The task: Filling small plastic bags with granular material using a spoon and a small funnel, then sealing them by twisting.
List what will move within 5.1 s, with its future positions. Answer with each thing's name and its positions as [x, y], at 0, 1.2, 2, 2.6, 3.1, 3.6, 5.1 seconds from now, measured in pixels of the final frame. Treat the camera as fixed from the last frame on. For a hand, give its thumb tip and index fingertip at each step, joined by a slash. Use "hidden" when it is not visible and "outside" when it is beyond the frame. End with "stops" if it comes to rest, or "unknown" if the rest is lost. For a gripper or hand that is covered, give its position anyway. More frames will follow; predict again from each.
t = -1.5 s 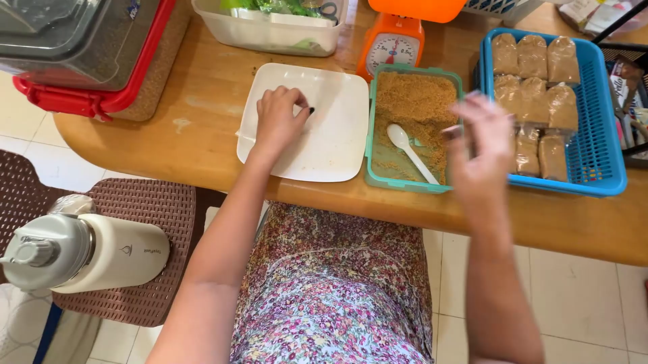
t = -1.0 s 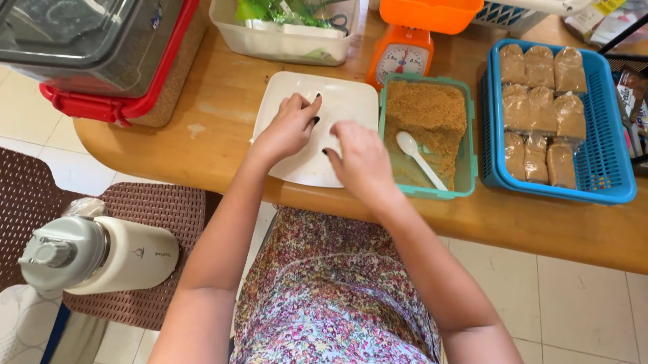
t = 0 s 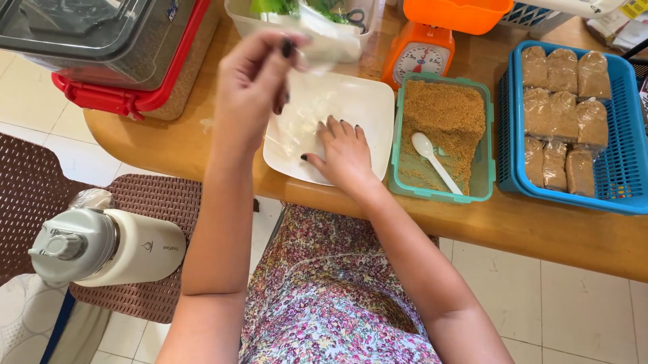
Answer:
clear plastic bag: [316, 45] [426, 148] [355, 140] [376, 162] [386, 167] [375, 149] [406, 150]
left hand: [293, 48]/[305, 43] [351, 159]/[359, 151] [286, 114]/[284, 118] [396, 169]/[397, 135] [372, 161]/[368, 168] [312, 120]/[311, 129] [407, 153]/[406, 137]
right hand: [306, 156]/[321, 125] [494, 127]/[485, 124] [427, 154]/[418, 144] [398, 154]/[397, 149] [426, 154]/[422, 150] [461, 143]/[453, 143] [406, 145]/[414, 125]

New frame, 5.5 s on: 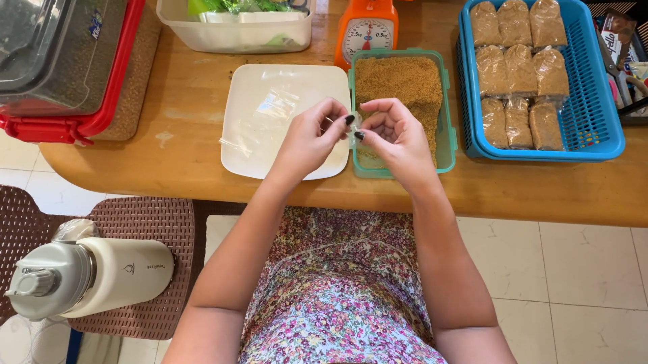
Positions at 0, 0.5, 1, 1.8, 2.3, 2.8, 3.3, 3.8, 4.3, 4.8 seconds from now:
clear plastic bag: [354, 133] [354, 130] [353, 135] [355, 133] [353, 132] [356, 131] [356, 130] [362, 120] [354, 116] [356, 115]
white plastic spoon: [423, 163] [423, 163] [423, 163] [423, 163] [423, 163] [423, 163] [423, 163] [423, 163] [393, 136] [415, 102]
left hand: [346, 120]/[348, 122] [349, 115]/[343, 107] [345, 118]/[340, 120] [348, 128]/[348, 124] [348, 135]/[353, 126] [346, 133]/[346, 128] [348, 132]/[348, 122] [354, 116]/[352, 116] [343, 110]/[343, 110] [347, 109]/[347, 108]
right hand: [357, 133]/[363, 107] [363, 132]/[354, 128] [360, 139]/[362, 128] [359, 138]/[365, 124] [354, 144]/[361, 121] [366, 134]/[368, 122] [367, 132]/[365, 129] [411, 118]/[413, 134] [409, 147]/[417, 149] [432, 112]/[433, 106]

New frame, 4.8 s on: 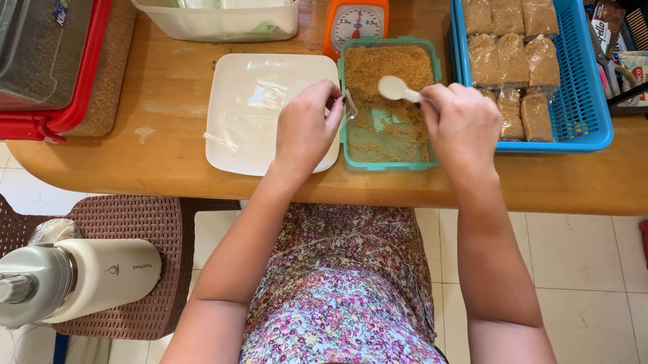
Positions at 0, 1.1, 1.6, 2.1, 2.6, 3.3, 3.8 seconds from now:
clear plastic bag: [347, 107] [348, 107] [358, 104] [364, 109] [365, 113] [371, 108] [358, 95]
white plastic spoon: [409, 94] [389, 116] [401, 121] [417, 123] [400, 120] [403, 117] [382, 98]
left hand: [338, 101]/[338, 100] [338, 99]/[337, 98] [356, 93]/[352, 95] [364, 98]/[361, 99] [362, 101]/[360, 100] [366, 98]/[366, 98] [356, 84]/[343, 88]
right hand: [425, 104]/[426, 97] [399, 127]/[401, 121] [411, 134]/[409, 127] [427, 135]/[423, 126] [404, 129]/[403, 121] [417, 117]/[417, 117] [393, 78]/[383, 92]

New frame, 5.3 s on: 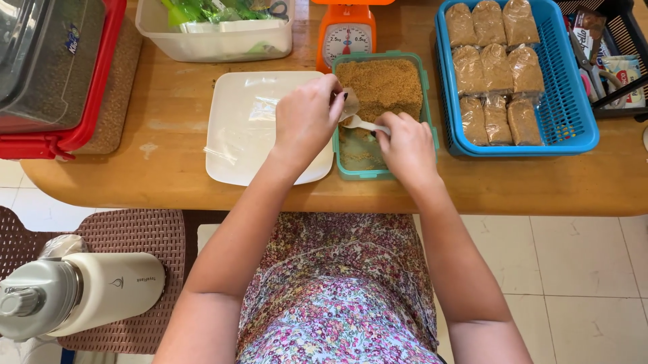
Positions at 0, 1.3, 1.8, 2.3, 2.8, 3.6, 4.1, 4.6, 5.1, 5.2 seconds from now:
clear plastic bag: [348, 104] [358, 114] [339, 110] [350, 110] [352, 107] [355, 113] [356, 117] [344, 107] stops
white plastic spoon: [368, 125] [375, 122] [370, 101] [390, 126] [374, 123] [391, 123] [370, 115] [396, 98] [364, 131] [366, 125]
left hand: [339, 95]/[336, 95] [357, 105]/[355, 105] [332, 90]/[328, 90] [341, 94]/[336, 96] [343, 95]/[339, 95] [351, 102]/[347, 103] [354, 102]/[352, 102] [334, 89]/[328, 92] stops
right hand: [377, 133]/[379, 127] [389, 130]/[387, 120] [395, 108]/[390, 106] [404, 137]/[405, 130] [385, 134]/[384, 125] [412, 137]/[406, 126] [383, 122]/[380, 115] [415, 105]/[412, 102] [376, 140]/[378, 137] [376, 132]/[377, 127]

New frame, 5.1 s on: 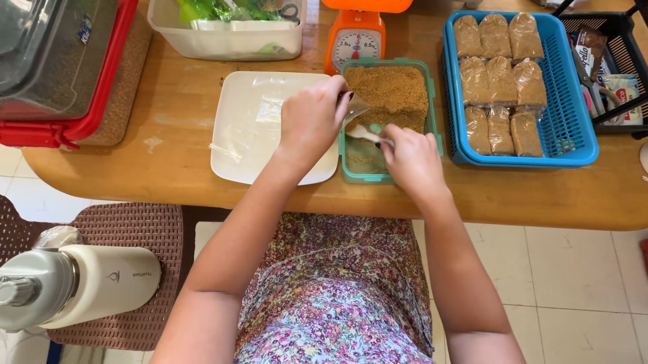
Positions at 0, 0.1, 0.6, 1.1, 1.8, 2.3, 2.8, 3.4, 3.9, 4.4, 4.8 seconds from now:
clear plastic bag: [355, 107] [355, 107] [359, 110] [361, 117] [360, 118] [355, 113] [362, 113] [363, 113] [363, 112] [358, 117] [354, 121]
white plastic spoon: [370, 135] [372, 129] [390, 133] [402, 128] [372, 120] [406, 110] [415, 147] [406, 138] [411, 129] [398, 128] [393, 127]
left hand: [346, 95]/[342, 96] [346, 95]/[342, 96] [351, 99]/[346, 100] [359, 105]/[354, 106] [356, 104]/[353, 103] [349, 97]/[341, 101] [353, 103]/[349, 104] [353, 105]/[347, 102] [354, 102]/[348, 100] [356, 105]/[352, 104] [351, 111]/[349, 111]
right hand: [381, 145]/[383, 142] [381, 137]/[382, 132] [406, 147]/[401, 137] [422, 144]/[416, 133] [386, 128]/[383, 120] [429, 120]/[423, 114] [422, 157]/[431, 163] [417, 153]/[417, 145] [433, 148]/[424, 136] [417, 144]/[411, 133] [413, 144]/[406, 132]

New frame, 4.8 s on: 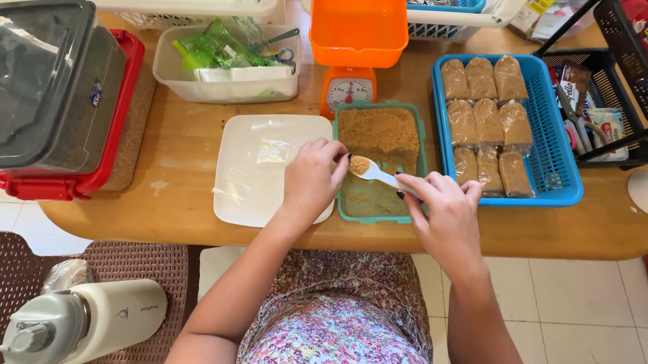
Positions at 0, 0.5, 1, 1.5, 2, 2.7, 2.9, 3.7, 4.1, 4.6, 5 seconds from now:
clear plastic bag: [348, 168] [351, 175] [353, 175] [337, 160] [355, 155] [349, 160] [347, 158] [349, 158] [356, 158] [356, 164] [345, 154]
white plastic spoon: [385, 177] [391, 182] [375, 183] [350, 157] [402, 165] [367, 168] [366, 164] [367, 167] [394, 170] [374, 168] [361, 146]
left hand: [346, 159]/[343, 159] [345, 167]/[344, 165] [349, 167]/[348, 168] [332, 164]/[332, 149] [340, 146]/[336, 148] [343, 152]/[340, 151] [340, 148]/[338, 147] [342, 150]/[341, 150] [349, 150]/[349, 149] [352, 154]/[354, 152] [338, 145]/[339, 140]
right hand: [404, 193]/[397, 182] [415, 199]/[405, 186] [394, 196]/[384, 186] [379, 161]/[364, 161] [428, 185]/[419, 171] [382, 179]/[377, 169] [381, 175]/[375, 167] [383, 180]/[377, 170] [416, 190]/[406, 175] [393, 177]/[384, 170] [393, 150]/[372, 146]

